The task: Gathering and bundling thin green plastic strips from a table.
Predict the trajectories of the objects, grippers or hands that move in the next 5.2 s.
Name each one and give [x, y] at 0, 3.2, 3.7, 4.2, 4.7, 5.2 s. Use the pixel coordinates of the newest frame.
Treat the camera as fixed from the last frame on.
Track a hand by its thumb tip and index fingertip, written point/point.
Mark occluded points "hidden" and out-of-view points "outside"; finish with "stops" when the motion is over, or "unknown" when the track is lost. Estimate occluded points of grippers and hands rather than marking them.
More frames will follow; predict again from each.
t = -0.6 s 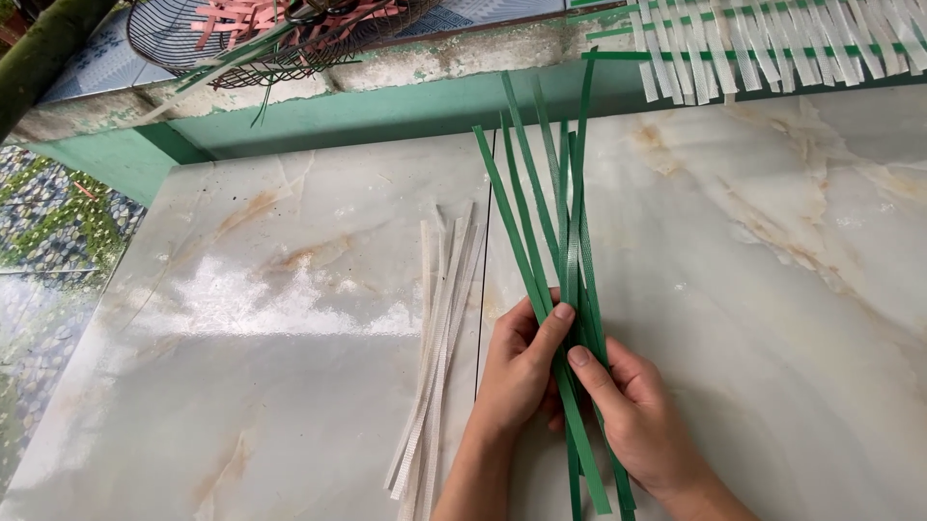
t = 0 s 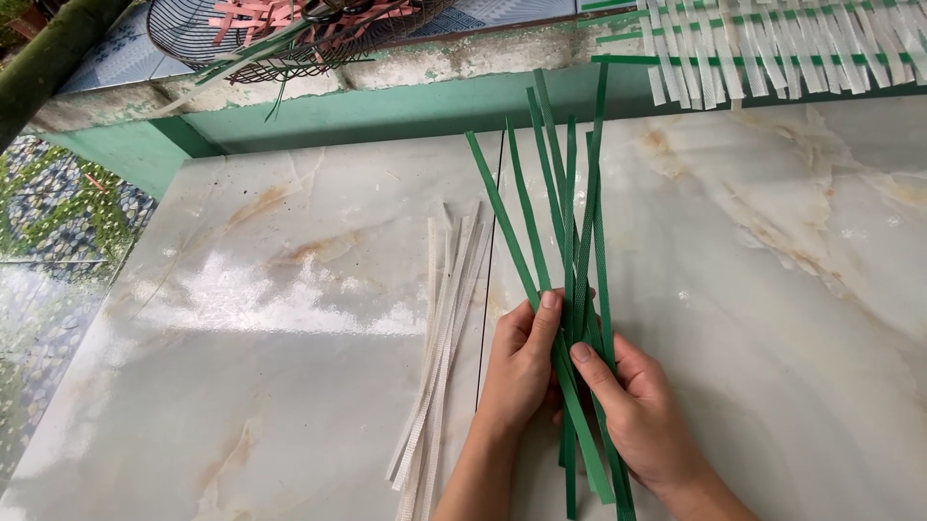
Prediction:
bunch of green plastic strips: [571, 311] hidden hidden [591, 276] [621, 330] [597, 330]

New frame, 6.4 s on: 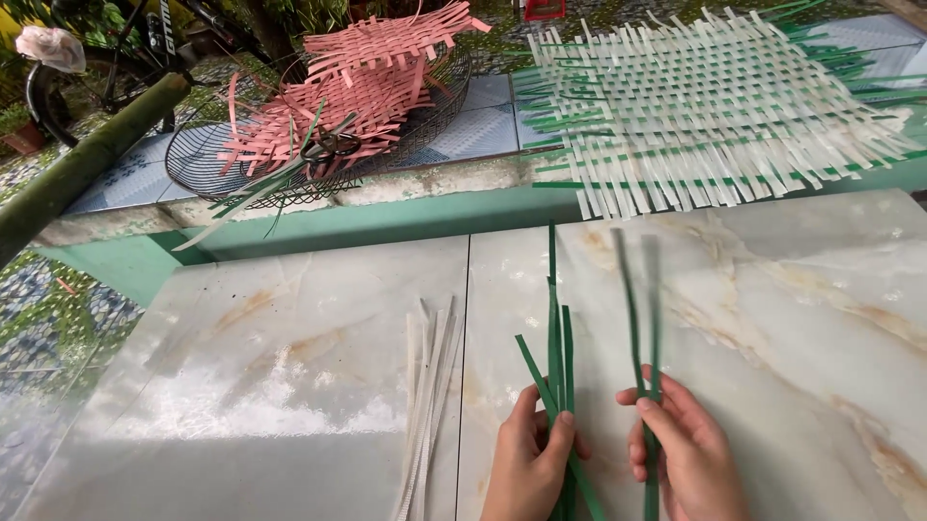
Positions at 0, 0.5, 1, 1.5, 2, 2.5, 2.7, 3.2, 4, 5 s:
green plastic strip: [655, 384] [667, 382] [668, 382] [673, 384] [672, 384] [673, 385] [669, 382] [679, 382] stops
green plastic strip: [639, 384] [647, 379] [645, 379] [644, 381] [646, 381] [646, 382] [651, 379] [667, 379] [670, 377] [660, 378]
right hand: [640, 402]/[636, 372] [649, 395]/[646, 356] [648, 395]/[646, 353] [646, 393]/[640, 362] [652, 390]/[645, 360] [655, 392]/[632, 363] [660, 394]/[634, 365] [670, 389]/[647, 368] [674, 394]/[652, 350] [665, 390]/[642, 364]

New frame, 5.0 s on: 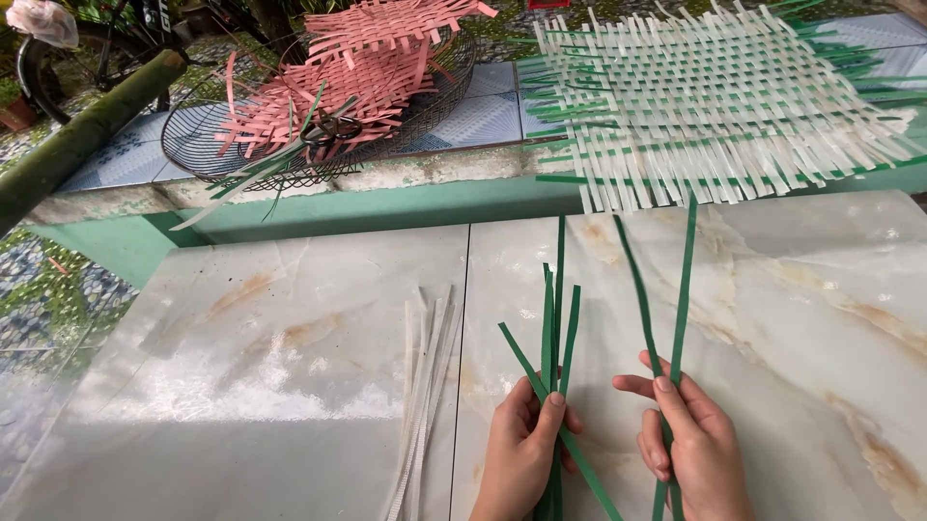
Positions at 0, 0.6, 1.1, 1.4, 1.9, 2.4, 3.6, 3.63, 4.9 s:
bunch of green plastic strips: [550, 388] [551, 388] [574, 393] [555, 389] [568, 397] [571, 400] [530, 395] [532, 395] [501, 394]
green plastic strip: [676, 369] [676, 369] [685, 371] [680, 366] [677, 362] [676, 365] [579, 419] [578, 416] [612, 409]
left hand: [560, 389]/[569, 401] [558, 391]/[568, 401] [577, 401]/[584, 417] [564, 392]/[571, 408] [571, 395]/[579, 409] [572, 404]/[588, 394] [526, 394]/[531, 382] [524, 394]/[528, 377] [506, 397]/[475, 351]
right hand: [661, 381]/[638, 356] [661, 382]/[635, 351] [666, 379]/[644, 356] [663, 381]/[641, 353] [659, 381]/[635, 359] [656, 381]/[636, 358] [587, 442]/[580, 418] [585, 442]/[579, 422] [611, 429]/[608, 375]

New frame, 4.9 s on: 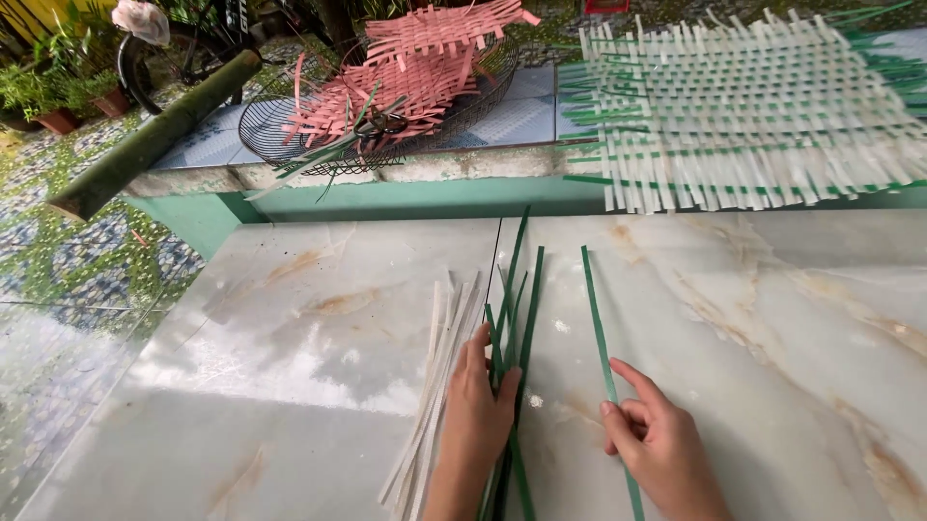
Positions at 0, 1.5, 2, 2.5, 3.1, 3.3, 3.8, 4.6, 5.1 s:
bunch of green plastic strips: [510, 369] [490, 435] stops
green plastic strip: [611, 391] outside outside [648, 520] outside outside [652, 518] [647, 510] [646, 507]
left hand: [513, 370]/[489, 327] outside/[623, 507] outside/[640, 516] outside outside outside outside outside outside
right hand: [607, 408]/[611, 360] outside/[682, 496] outside/[673, 500] outside/[661, 515] outside/[665, 512] outside/[662, 517] outside/[662, 514] outside/[668, 517] outside

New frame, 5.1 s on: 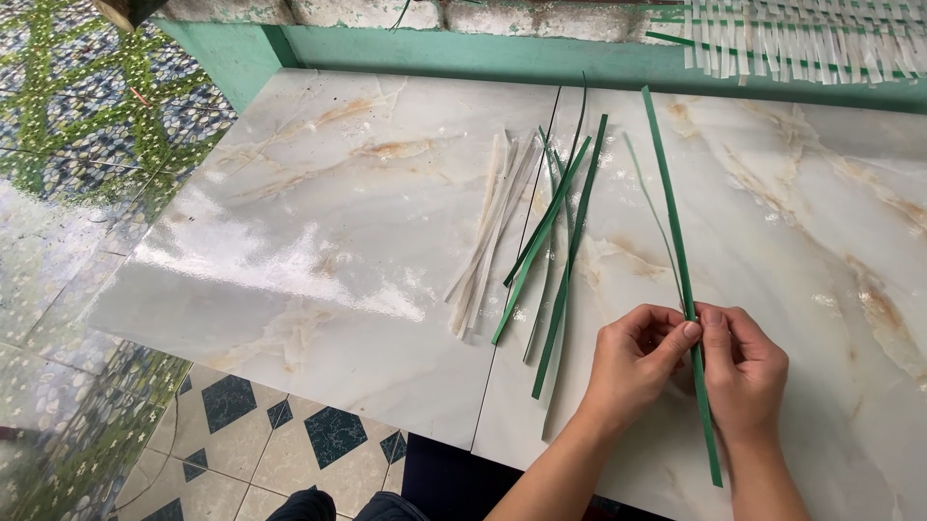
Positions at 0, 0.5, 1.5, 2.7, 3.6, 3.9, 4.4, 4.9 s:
green plastic strip: [687, 292] [674, 293] [579, 268] [592, 276] stops
green plastic strip: [682, 302] [675, 303] [588, 279] [598, 289] stops
left hand: [696, 327]/[687, 333] [693, 321]/[678, 339] [612, 298]/[610, 309] [603, 294]/[608, 312] stops
right hand: [712, 315]/[695, 319] [698, 321]/[686, 310] [643, 362]/[643, 381] [643, 408]/[664, 442] [643, 408]/[661, 438] [642, 409]/[660, 436] [644, 410]/[659, 435] [644, 408]/[668, 434]

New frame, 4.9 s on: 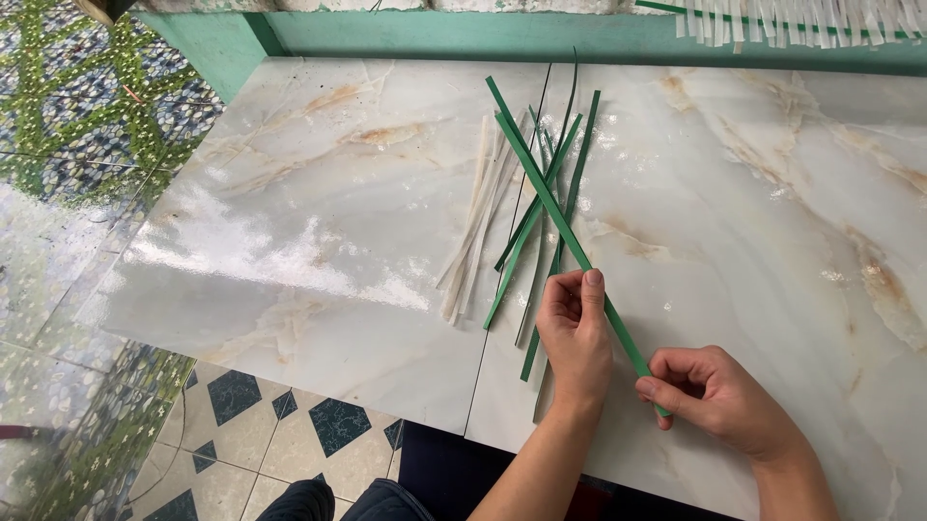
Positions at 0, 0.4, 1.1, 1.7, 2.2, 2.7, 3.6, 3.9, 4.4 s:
green plastic strip: [578, 252] [575, 253] [576, 252] [577, 253] [608, 259] [738, 301] [692, 254] [674, 166] [620, 104]
green plastic strip: [585, 265] [582, 266] [584, 265] [584, 265] [612, 273] [726, 319] [691, 277] [672, 192] [620, 128]
left hand: [591, 274]/[596, 287] [590, 274]/[593, 288] [592, 274]/[593, 289] [592, 274]/[594, 287] [621, 281]/[619, 297] [721, 349]/[704, 356] [706, 179]/[719, 214] [686, 63]/[711, 96] outside/[653, 30]
right hand: [640, 385]/[665, 410] [638, 385]/[662, 410] [639, 384]/[665, 410] [640, 383]/[667, 409] [646, 378]/[677, 402] [739, 311]/[707, 325] [691, 325]/[677, 356] [671, 262]/[661, 289] [617, 202]/[610, 213]

